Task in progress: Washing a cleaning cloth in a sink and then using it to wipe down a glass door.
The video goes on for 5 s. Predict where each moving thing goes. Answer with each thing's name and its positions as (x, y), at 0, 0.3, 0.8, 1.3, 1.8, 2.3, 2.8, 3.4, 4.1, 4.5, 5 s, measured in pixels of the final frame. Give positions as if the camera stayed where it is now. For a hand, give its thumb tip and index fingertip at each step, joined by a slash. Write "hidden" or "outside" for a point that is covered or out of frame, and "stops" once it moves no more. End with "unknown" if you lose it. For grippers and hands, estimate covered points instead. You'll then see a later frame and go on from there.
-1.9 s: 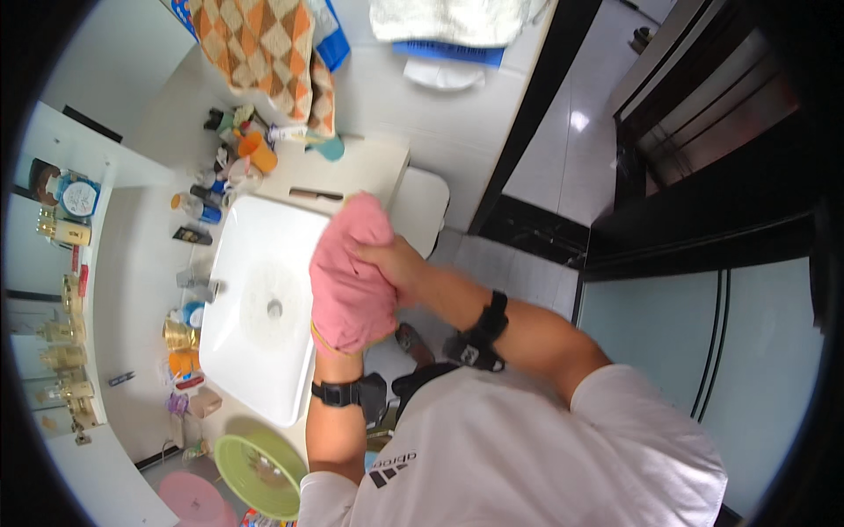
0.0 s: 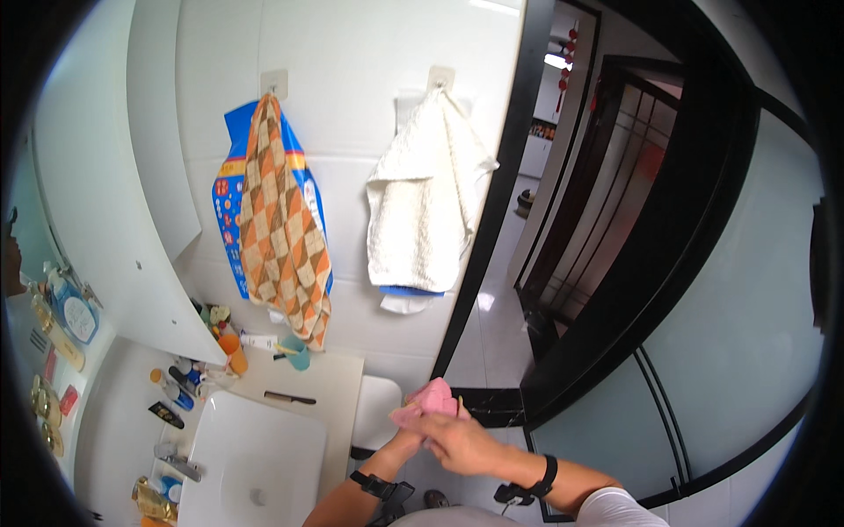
pink cleaning cloth: (430, 402) (433, 393) (444, 422) (482, 445) (538, 403) (559, 421) (564, 424) (580, 426) (644, 465) (707, 485) (765, 450)
left hand: (434, 408)/(453, 413) (433, 376)/(455, 381) (423, 395)/(447, 408) (412, 417)/(438, 438) (484, 367)/(497, 380) (524, 361)/(522, 380) (544, 353)/(537, 370) (578, 377)/(583, 397) (630, 418)/(628, 437) (630, 411)/(625, 434) (624, 405)/(621, 427)
right hand: (436, 434)/(414, 411) (471, 406)/(480, 380) (494, 408)/(490, 403) (524, 433)/(528, 423) (576, 417)/(582, 415) (594, 442)/(599, 433) (595, 454)/(596, 458) (593, 438)/(588, 434) (653, 481)/(658, 472) (698, 485)/(708, 490) (754, 445)/(771, 436)

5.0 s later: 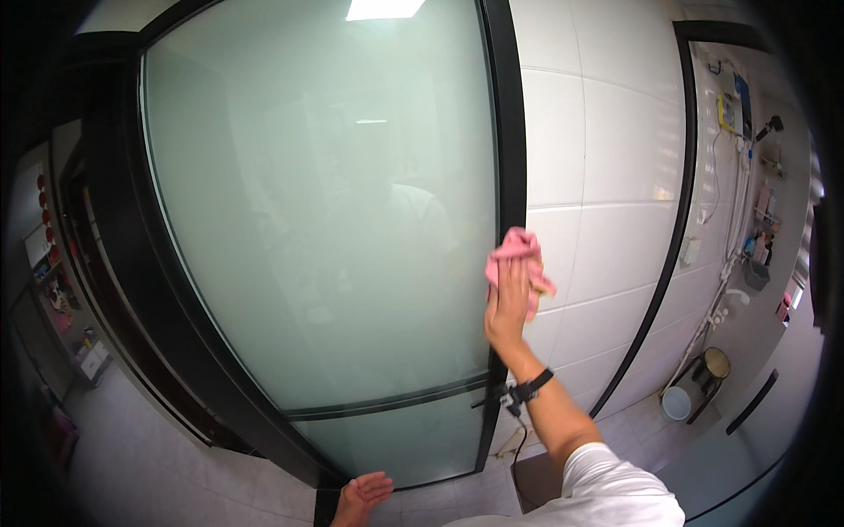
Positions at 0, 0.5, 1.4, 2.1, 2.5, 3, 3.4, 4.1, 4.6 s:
pink cleaning cloth: (518, 267) (526, 172) outside (173, 87) (283, 379) (303, 489) (303, 494) (306, 482) (254, 487)
left hand: (352, 478)/(382, 474) (372, 464)/(402, 468) (354, 465)/(380, 466) (310, 483)/(336, 483) (296, 485)/(320, 487) (272, 483)/(304, 475) (269, 479)/(303, 477) (263, 468)/(307, 471) (225, 484)/(247, 471)
right hand: (497, 286)/(504, 256) (518, 203)/(504, 174) outside (155, 114)/(146, 98) (291, 398)/(270, 390) (306, 477)/(298, 477) (325, 473)/(330, 481) (319, 477)/(313, 477) (265, 483)/(257, 479)

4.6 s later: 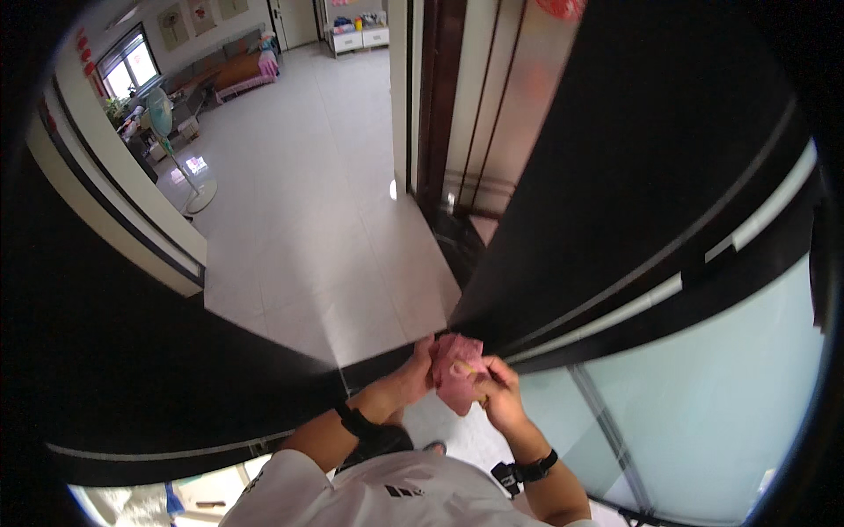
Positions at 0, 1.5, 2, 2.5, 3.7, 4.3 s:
pink cleaning cloth: (456, 370) (391, 159) (422, 127) (530, 144) (549, 198) (554, 192)
left hand: (428, 331)/(466, 341) (376, 130)/(398, 145) (419, 102)/(438, 121) (539, 120)/(543, 137) (710, 181)/(716, 209) (711, 221)/(710, 260)
right hand: (474, 382)/(472, 370) (535, 148)/(557, 157) (567, 163)/(585, 167) (530, 149)/(527, 155) (547, 193)/(543, 202) (553, 188)/(549, 194)

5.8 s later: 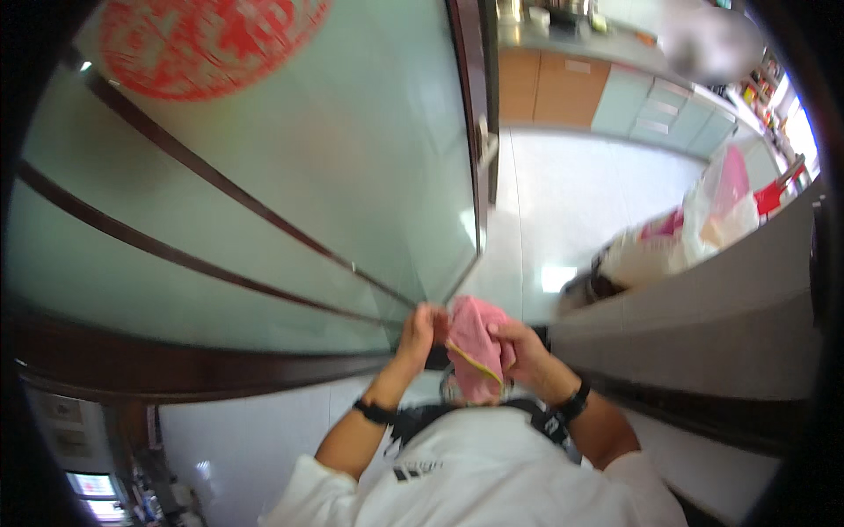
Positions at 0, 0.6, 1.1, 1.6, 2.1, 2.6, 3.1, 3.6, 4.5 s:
pink cleaning cloth: (476, 347) (400, 95) (380, 174) (467, 13) (443, 149) (425, 180) (407, 201) (397, 227) (387, 318)
left hand: (424, 309)/(447, 322) (360, 361)/(384, 365) (373, 361)/(397, 361) (386, 375)/(408, 375) (399, 370)/(414, 373) (387, 383)/(403, 387) (374, 399)/(389, 404) (373, 398)/(388, 405) (366, 409)/(379, 419)
right hand: (495, 327)/(471, 321) (357, 134)/(363, 100) (360, 202)/(351, 180) (434, 24)/outside (415, 163)/(436, 137) (391, 196)/(405, 173) (373, 236)/(386, 212) (372, 248)/(392, 223) (371, 306)/(386, 298)

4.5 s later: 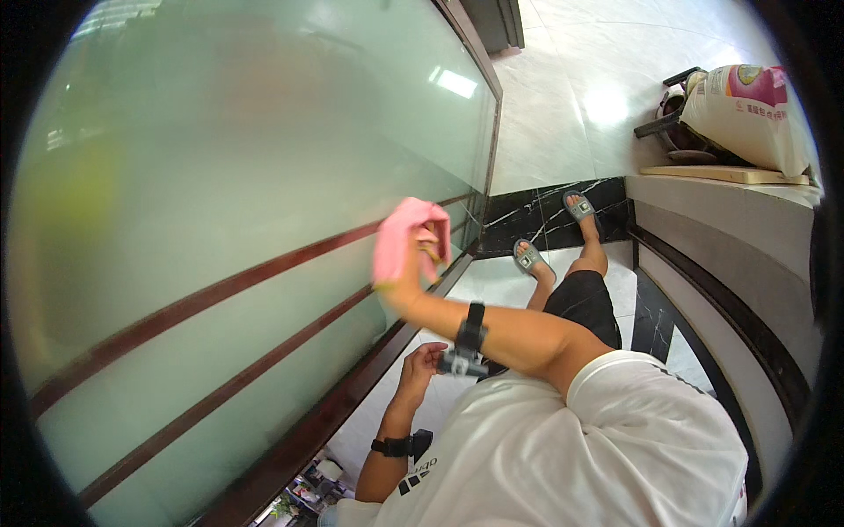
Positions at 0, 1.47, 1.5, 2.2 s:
pink cleaning cloth: (410, 238) (478, 277) (475, 259) (429, 270)
left hand: (426, 348)/(445, 351) (416, 332)/(452, 290) (414, 335)/(446, 295) (388, 389)/(414, 381)
right hand: (379, 234)/(400, 206) (491, 258)/(472, 264) (489, 246)/(470, 252) (431, 273)/(430, 263)

